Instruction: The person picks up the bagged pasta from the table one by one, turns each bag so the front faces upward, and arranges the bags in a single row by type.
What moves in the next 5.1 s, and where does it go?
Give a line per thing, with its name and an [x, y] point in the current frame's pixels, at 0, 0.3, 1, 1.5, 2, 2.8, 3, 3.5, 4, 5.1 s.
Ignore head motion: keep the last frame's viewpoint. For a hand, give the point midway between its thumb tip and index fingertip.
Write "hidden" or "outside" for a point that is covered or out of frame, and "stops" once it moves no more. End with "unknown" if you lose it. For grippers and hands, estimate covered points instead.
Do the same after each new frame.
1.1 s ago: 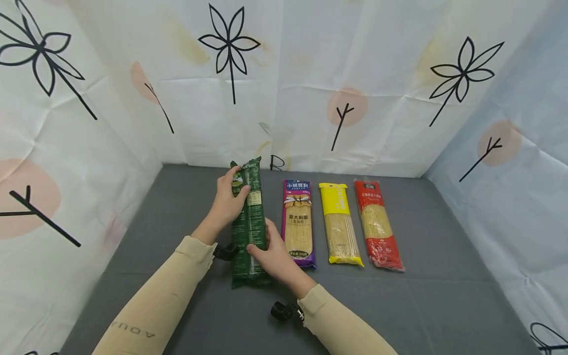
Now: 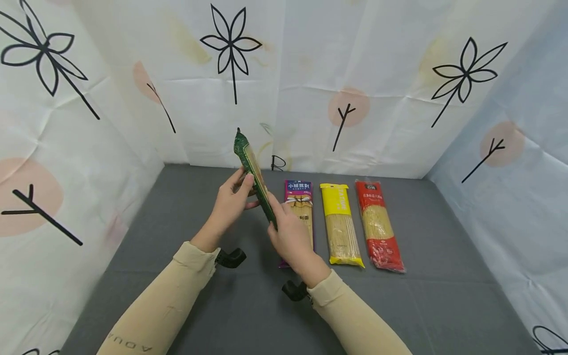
green Olivoilà spaghetti bag: [258, 183] [251, 187] [248, 194] [249, 201] [246, 205] [250, 221] [250, 225] [251, 232] [247, 225] [246, 223]
left hand: [248, 169] [241, 172] [238, 177] [236, 179] [232, 180] [238, 190] [243, 197] [248, 221] [239, 217] [238, 218]
right hand: [266, 209] [262, 212] [256, 219] [257, 225] [263, 223] [262, 237] [260, 240] [256, 244] [253, 238] [252, 234]

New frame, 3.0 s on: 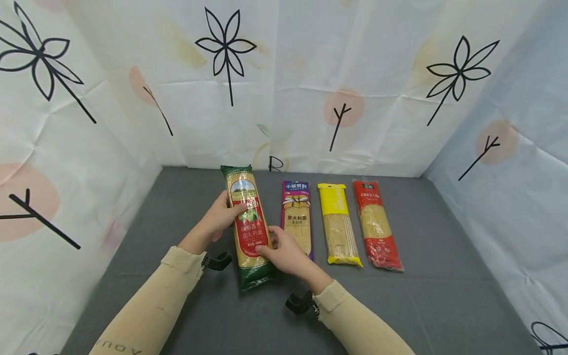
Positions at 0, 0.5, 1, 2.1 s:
left hand: [241, 198] [246, 223] [236, 218] [235, 219]

